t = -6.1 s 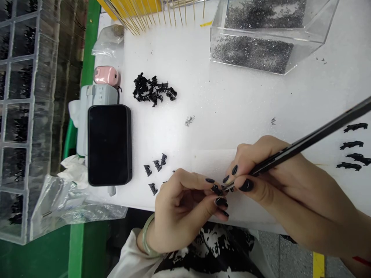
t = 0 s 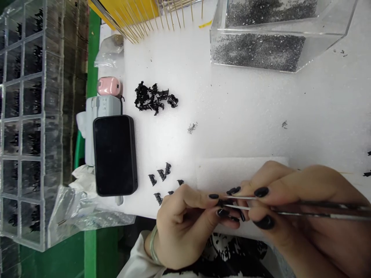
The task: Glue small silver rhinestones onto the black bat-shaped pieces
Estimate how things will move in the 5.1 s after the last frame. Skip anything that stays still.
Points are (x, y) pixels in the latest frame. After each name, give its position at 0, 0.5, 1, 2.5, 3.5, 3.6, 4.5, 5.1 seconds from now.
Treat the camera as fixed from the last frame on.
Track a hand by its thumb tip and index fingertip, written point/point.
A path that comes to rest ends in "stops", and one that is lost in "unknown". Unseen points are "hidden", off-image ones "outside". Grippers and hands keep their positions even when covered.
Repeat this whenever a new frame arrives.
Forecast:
metal tweezers with yellow end: hidden hidden (307, 179) (302, 176) hidden hidden (361, 142) hidden
black bat-shaped piece: (227, 203) (227, 206) (226, 206) (227, 205) (228, 205) (225, 206) (336, 140) (346, 139)
left hand: (224, 212)/(220, 209) (220, 210)/(220, 208) (220, 207)/(217, 210) (220, 213)/(216, 210) (220, 207)/(218, 210) (219, 205)/(216, 210) (195, 238)/(204, 234) (159, 197)/(164, 187)

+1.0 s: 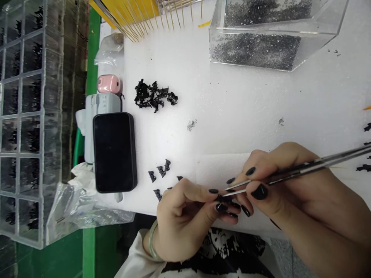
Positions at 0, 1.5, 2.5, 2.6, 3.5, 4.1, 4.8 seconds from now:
metal tweezers with yellow end: (301, 169) (297, 166) hidden hidden (353, 137) hidden (271, 47)
black bat-shaped piece: (225, 199) (225, 199) (226, 199) (224, 200) (331, 135) (340, 134) (340, 134)
black bat-shaped piece: (158, 194) (158, 194) (158, 194) (158, 194) (158, 194) (159, 194) (174, 252)
left hand: (219, 202)/(215, 203) (219, 208)/(215, 203) (219, 202)/(217, 203) (218, 200)/(215, 203) (195, 231)/(203, 227) (158, 193)/(163, 184) (193, 231)/(193, 227)

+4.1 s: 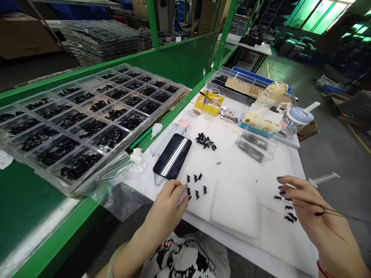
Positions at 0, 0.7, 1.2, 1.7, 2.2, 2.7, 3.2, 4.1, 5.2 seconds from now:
metal tweezers with yellow end: (325, 210) (259, 154) (254, 153) (252, 152) (252, 152) (257, 160) (269, 191) (272, 196) (271, 188)
black bat-shaped piece: (188, 192) (222, 212) hidden hidden hidden (235, 206) (232, 202) stops
left hand: (183, 193)/(188, 188) (213, 215)/(227, 199) (238, 213)/(247, 200) (237, 216)/(248, 205) (236, 210)/(245, 207) (232, 214)/(237, 200) (227, 209)/(233, 197) stops
right hand: (294, 194)/(279, 197) (233, 158)/(232, 162) (230, 161)/(230, 160) (230, 162)/(231, 160) (230, 162)/(231, 160) (240, 168)/(242, 167) (246, 194)/(252, 194) (244, 200)/(250, 198) (245, 196)/(248, 194)

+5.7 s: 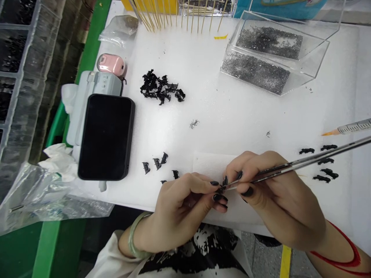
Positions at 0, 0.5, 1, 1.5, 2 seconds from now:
metal tweezers with yellow end: (301, 162) (300, 161) (298, 159) (295, 154) (292, 143)
right hand: (237, 183)/(243, 187) (236, 181)/(243, 187) (236, 180)/(243, 185) (234, 180)/(244, 188) (232, 174)/(244, 180)

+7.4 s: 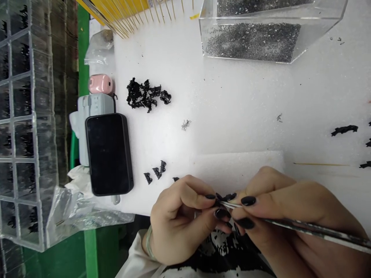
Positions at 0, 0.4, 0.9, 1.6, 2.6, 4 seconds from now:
metal tweezers with yellow end: hidden (305, 208) (303, 195) (305, 183) (307, 174) hidden
black bat-shaped piece: (220, 201) (221, 201) (222, 204) (224, 205) (224, 206) outside
left hand: (221, 205)/(207, 215) (218, 206)/(209, 214) (216, 210)/(211, 214) (217, 210)/(214, 211) (217, 210)/(213, 215) outside/(216, 274)

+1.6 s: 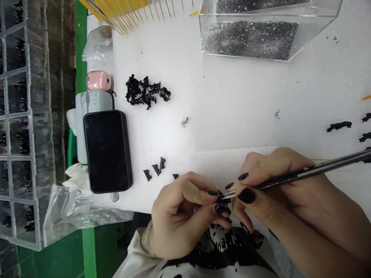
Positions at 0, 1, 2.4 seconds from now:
metal tweezers with yellow end: (301, 174) (303, 165) hidden
black bat-shaped piece: (223, 199) (223, 201) outside
left hand: (217, 205)/(214, 205) (216, 205)/(213, 209) outside/(217, 263)
right hand: (245, 191)/(251, 198) (239, 190)/(245, 190) unknown

